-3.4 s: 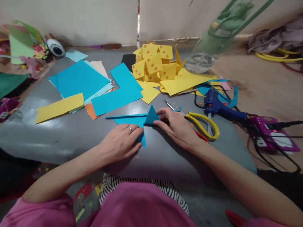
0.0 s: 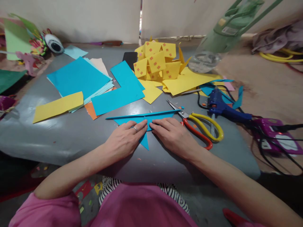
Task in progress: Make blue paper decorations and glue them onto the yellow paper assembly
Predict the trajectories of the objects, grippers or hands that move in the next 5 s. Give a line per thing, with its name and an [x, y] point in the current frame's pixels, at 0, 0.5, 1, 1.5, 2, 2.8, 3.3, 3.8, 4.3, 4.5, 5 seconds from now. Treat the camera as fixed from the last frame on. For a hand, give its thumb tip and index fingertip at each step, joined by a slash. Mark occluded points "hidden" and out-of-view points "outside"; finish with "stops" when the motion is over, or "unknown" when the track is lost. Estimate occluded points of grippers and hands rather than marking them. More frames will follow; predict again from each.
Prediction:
left hand: [140, 134]/[146, 126] [142, 138]/[148, 129] [137, 142]/[139, 125] [134, 137]/[137, 125] [137, 130]/[132, 131] [139, 128]/[138, 122] [141, 127]/[141, 121] [139, 126]/[142, 120] [140, 126]/[142, 115] [142, 130]/[141, 119] [138, 127]/[140, 124]
right hand: [154, 129]/[150, 124] [151, 136]/[151, 130] [151, 137]/[149, 130] [150, 148]/[143, 140] [150, 140]/[146, 131] [148, 143]/[144, 127] [149, 141]/[148, 129] [147, 146]/[148, 130] [146, 148]/[147, 131] [147, 144]/[147, 130] [151, 137]/[147, 127]

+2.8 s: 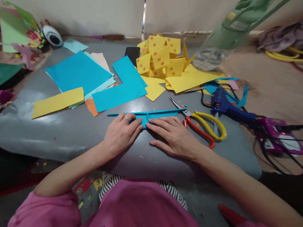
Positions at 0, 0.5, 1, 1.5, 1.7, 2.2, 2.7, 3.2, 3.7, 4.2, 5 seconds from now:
folded blue paper triangle: [145, 120] [147, 120] [148, 121] [147, 121] [148, 121] [148, 119] [149, 120] [150, 119] stops
left hand: [142, 125]/[141, 120] [143, 124]/[143, 119] [141, 123]/[145, 117] [142, 124]/[145, 113] [145, 128]/[144, 117] [140, 125]/[142, 121] [140, 125]/[144, 120] [142, 128]/[145, 125] [140, 129]/[147, 126] stops
right hand: [150, 141]/[146, 125] [151, 139]/[150, 127] [150, 144]/[150, 128] [149, 146]/[149, 128] [149, 142]/[149, 128] [153, 135]/[150, 125] [155, 130]/[156, 115] [156, 128]/[154, 123] [155, 128]/[152, 121] [155, 128]/[151, 121] [159, 128]/[156, 127]

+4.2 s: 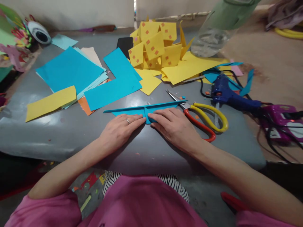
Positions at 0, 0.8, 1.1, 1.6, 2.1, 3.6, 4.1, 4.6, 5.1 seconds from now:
left hand: [137, 126]/[144, 121] [137, 127]/[145, 122] [137, 124]/[146, 121] [137, 126]/[146, 122] [137, 127]/[146, 124] [136, 122]/[130, 121] [135, 119]/[129, 122] [131, 119]/[142, 115] [142, 132]/[146, 122]
right hand: [151, 123]/[148, 116] [155, 123]/[153, 122] [155, 121]/[155, 121] [154, 123]/[155, 122] [156, 123]/[154, 123] [159, 122]/[148, 119] [160, 122]/[149, 118] [160, 122]/[148, 117] [157, 123]/[148, 117]

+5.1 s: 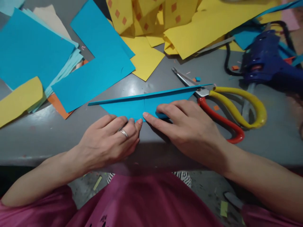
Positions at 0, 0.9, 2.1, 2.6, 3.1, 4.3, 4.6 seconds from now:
folded blue paper triangle: [146, 105] [147, 106] [142, 107] [148, 106] [136, 75] [151, 95] [152, 96]
left hand: [139, 135]/[143, 121] [142, 141]/[147, 120] [124, 145]/[118, 120] [136, 105]/[134, 90] [138, 75]/[128, 76] [167, 98]/[157, 87] [163, 106]/[159, 102]
right hand: [159, 121]/[146, 113] [159, 129]/[155, 115] [144, 144]/[143, 113] [167, 105]/[164, 105] [171, 90]/[180, 75] [169, 100]/[174, 97] [172, 102]/[171, 101]

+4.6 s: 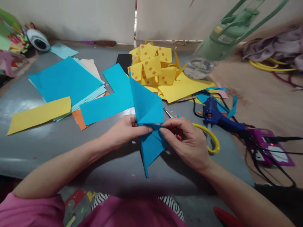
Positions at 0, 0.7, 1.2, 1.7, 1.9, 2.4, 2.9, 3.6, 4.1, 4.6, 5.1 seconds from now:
left hand: [156, 130]/[154, 127] [154, 128]/[153, 130] [155, 127]/[156, 127] [153, 125]/[151, 129] [152, 127]/[148, 130] [152, 121]/[151, 124] [156, 120]/[153, 121] [159, 122]/[154, 124] [159, 124]/[156, 122] [158, 124]/[155, 123] [158, 130]/[154, 124]
right hand: [161, 128]/[160, 127] [161, 132]/[158, 133] [161, 129]/[157, 129] [159, 132]/[152, 132] [158, 134]/[151, 133] [157, 130]/[155, 127] [166, 126]/[159, 127] [160, 126]/[159, 128] [159, 129]/[158, 129] [158, 129]/[159, 133] [157, 130]/[157, 135]

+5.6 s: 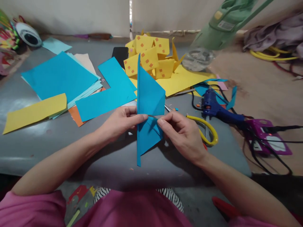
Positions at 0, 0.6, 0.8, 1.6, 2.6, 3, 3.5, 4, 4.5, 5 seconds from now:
folded blue paper triangle: [150, 115] [147, 117] [153, 121] [147, 126] [150, 129] [149, 128] [149, 123] [151, 123] [149, 119] [151, 121]
left hand: [151, 116]/[149, 119] [149, 118]/[147, 119] [155, 129]/[156, 125] [152, 117]/[145, 121] [152, 128]/[147, 128] [154, 129]/[152, 127] [155, 126]/[153, 124] [158, 126]/[154, 123] [155, 121]/[151, 118] [158, 123]/[154, 120]
right hand: [157, 120]/[160, 127] [163, 111]/[161, 116] [159, 115]/[165, 120] [159, 125]/[152, 123] [157, 122]/[159, 125] [156, 123]/[157, 126] [156, 123]/[160, 127] [156, 123]/[165, 125] [156, 123]/[165, 115] [156, 122]/[159, 120]

